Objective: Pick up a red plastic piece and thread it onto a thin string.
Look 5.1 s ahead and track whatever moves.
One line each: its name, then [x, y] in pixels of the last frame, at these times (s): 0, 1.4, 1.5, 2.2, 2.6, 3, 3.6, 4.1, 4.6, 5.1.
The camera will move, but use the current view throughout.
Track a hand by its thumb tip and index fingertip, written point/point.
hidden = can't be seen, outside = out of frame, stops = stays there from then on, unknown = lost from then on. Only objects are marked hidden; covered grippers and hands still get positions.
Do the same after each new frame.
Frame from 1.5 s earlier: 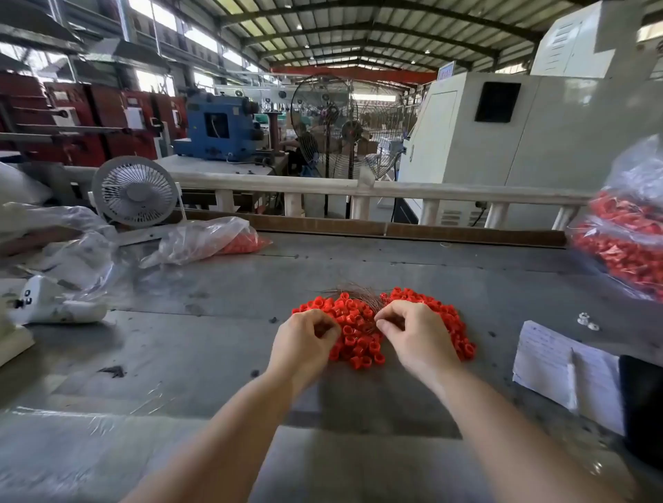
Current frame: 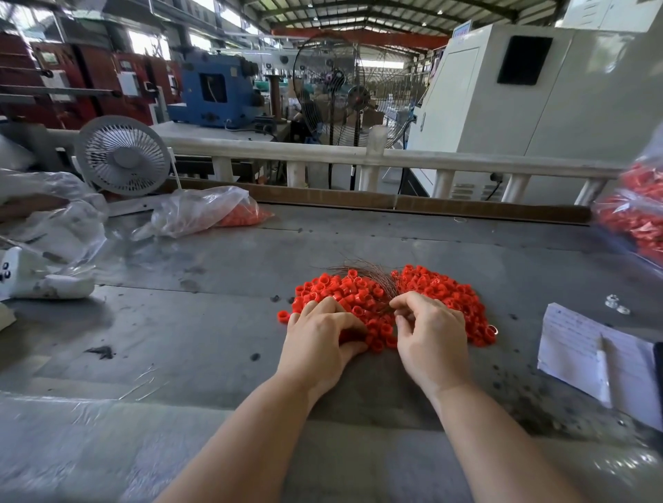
thin brown string: hidden [387, 291] [391, 294] [368, 306] stops
left hand: [370, 335]/[370, 319] [359, 311]/[362, 298] [357, 309]/[363, 295] [356, 313]/[340, 280] [357, 311]/[344, 282] [356, 315]/[348, 286] [357, 319]/[359, 296] [356, 320]/[349, 295] stops
right hand: [398, 318]/[387, 309] [398, 292]/[396, 295] [399, 291]/[400, 297] [371, 305]/[371, 308] [370, 306]/[368, 309] [370, 306]/[368, 309] [371, 306]/[363, 297] [370, 308]/[367, 309] stops

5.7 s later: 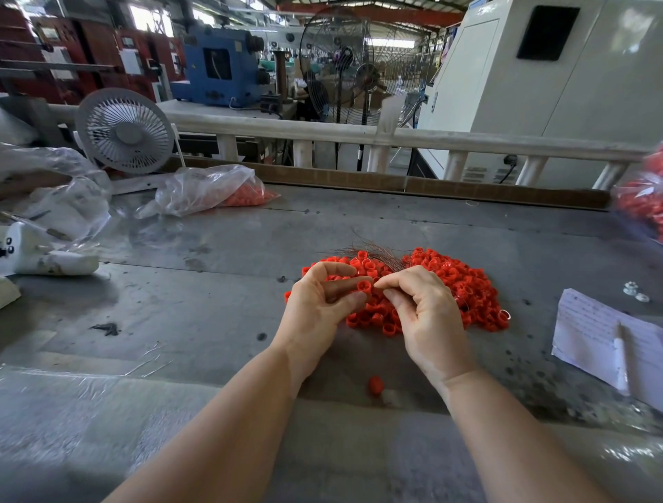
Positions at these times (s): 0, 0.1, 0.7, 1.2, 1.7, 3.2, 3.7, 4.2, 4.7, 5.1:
left hand: [364, 296]/[357, 273] [364, 296]/[357, 272] [367, 299]/[361, 272] [367, 297]/[357, 272] [366, 298]/[366, 281] [366, 299]/[367, 284] [366, 300]/[369, 285] [362, 290]/[370, 288] [360, 292]/[365, 287] [364, 297]/[365, 281]

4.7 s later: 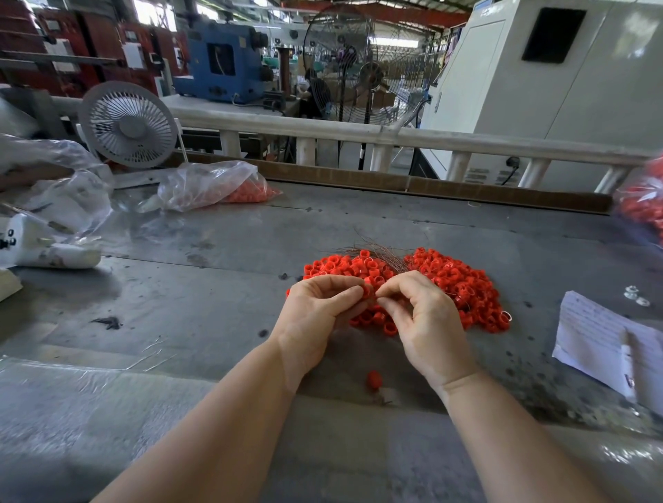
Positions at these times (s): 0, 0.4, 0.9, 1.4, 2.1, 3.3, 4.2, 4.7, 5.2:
right hand: [380, 295]/[378, 296] [388, 285]/[385, 289] [385, 286]/[380, 292] [381, 291]/[376, 296] stops

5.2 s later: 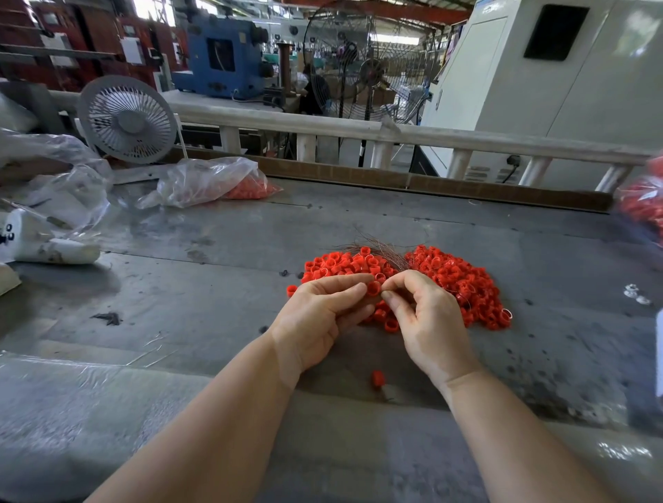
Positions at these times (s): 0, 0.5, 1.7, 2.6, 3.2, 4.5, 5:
red plastic ring: [373, 287] [373, 287] [375, 286] [375, 277] [372, 272] [370, 275] [373, 277]
thin brown string: [381, 291] [382, 288] [384, 287] [385, 279] [382, 276] [381, 285] hidden
left hand: [366, 288]/[377, 279] [367, 290]/[380, 279] [370, 286]/[383, 283] [369, 274]/[381, 273] [367, 270]/[378, 267] [363, 272]/[375, 269] [366, 279]/[373, 275]
right hand: [383, 289]/[383, 295] [384, 289]/[380, 292] [379, 287]/[379, 290] [381, 279]/[383, 279] [380, 276]/[376, 276] [372, 286]/[376, 287] [372, 282]/[372, 273]

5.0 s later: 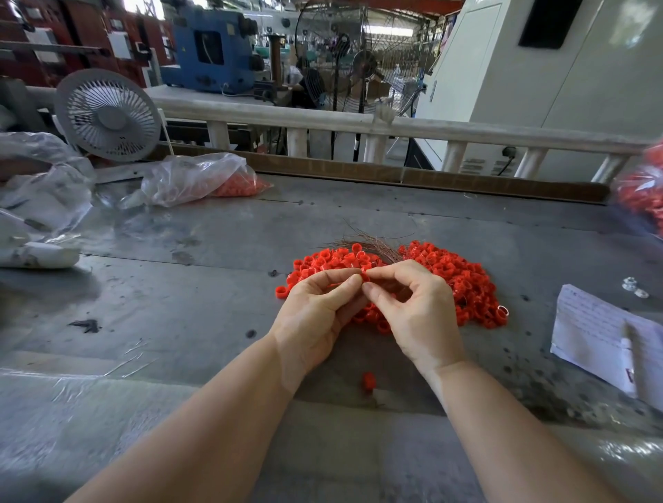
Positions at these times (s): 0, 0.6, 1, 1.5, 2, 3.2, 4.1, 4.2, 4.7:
red plastic ring: [364, 277] [365, 278] [364, 277] [361, 272] [363, 276] [368, 274] [334, 249] [336, 249] [349, 270]
left hand: [357, 279]/[364, 274] [359, 285]/[369, 273] [362, 289]/[367, 273] [358, 279]/[364, 264] [358, 280]/[368, 267] [362, 278]/[376, 268] [332, 255]/[342, 240] [335, 255]/[346, 241] [346, 270]/[353, 263]
right hand: [363, 282]/[363, 272] [366, 281]/[366, 273] [366, 279]/[364, 271] [372, 276]/[365, 266] [375, 279]/[370, 278] [369, 284]/[377, 284] [387, 281]/[385, 276] [384, 285]/[382, 283] [411, 303]/[377, 281]

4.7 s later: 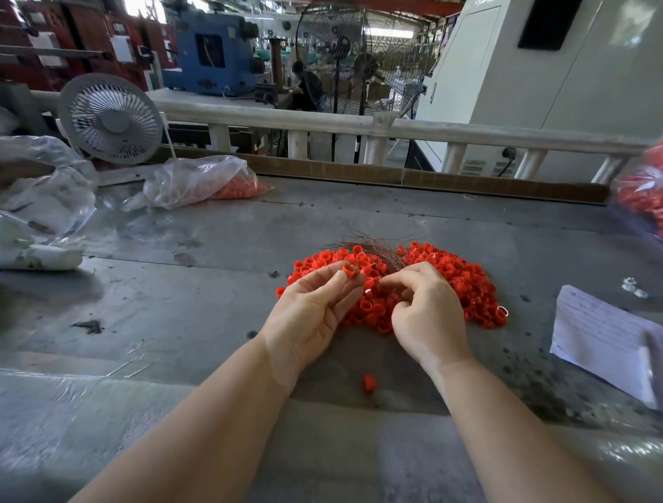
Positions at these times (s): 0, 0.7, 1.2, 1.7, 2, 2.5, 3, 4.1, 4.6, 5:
red plastic ring: [349, 271] [364, 282] [364, 282] [360, 276] [359, 276] [364, 280] [363, 278] [365, 282] stops
left hand: [346, 271]/[352, 264] [361, 286]/[369, 275] [364, 289]/[369, 276] [358, 284]/[362, 271] [358, 283]/[368, 271] [361, 288]/[367, 274] [361, 288]/[369, 274] [362, 291]/[373, 276] stops
right hand: [410, 304]/[377, 282] [369, 284]/[365, 284] [368, 285]/[364, 285] [374, 278]/[365, 273] [371, 281]/[361, 273] [371, 282]/[366, 280] stops

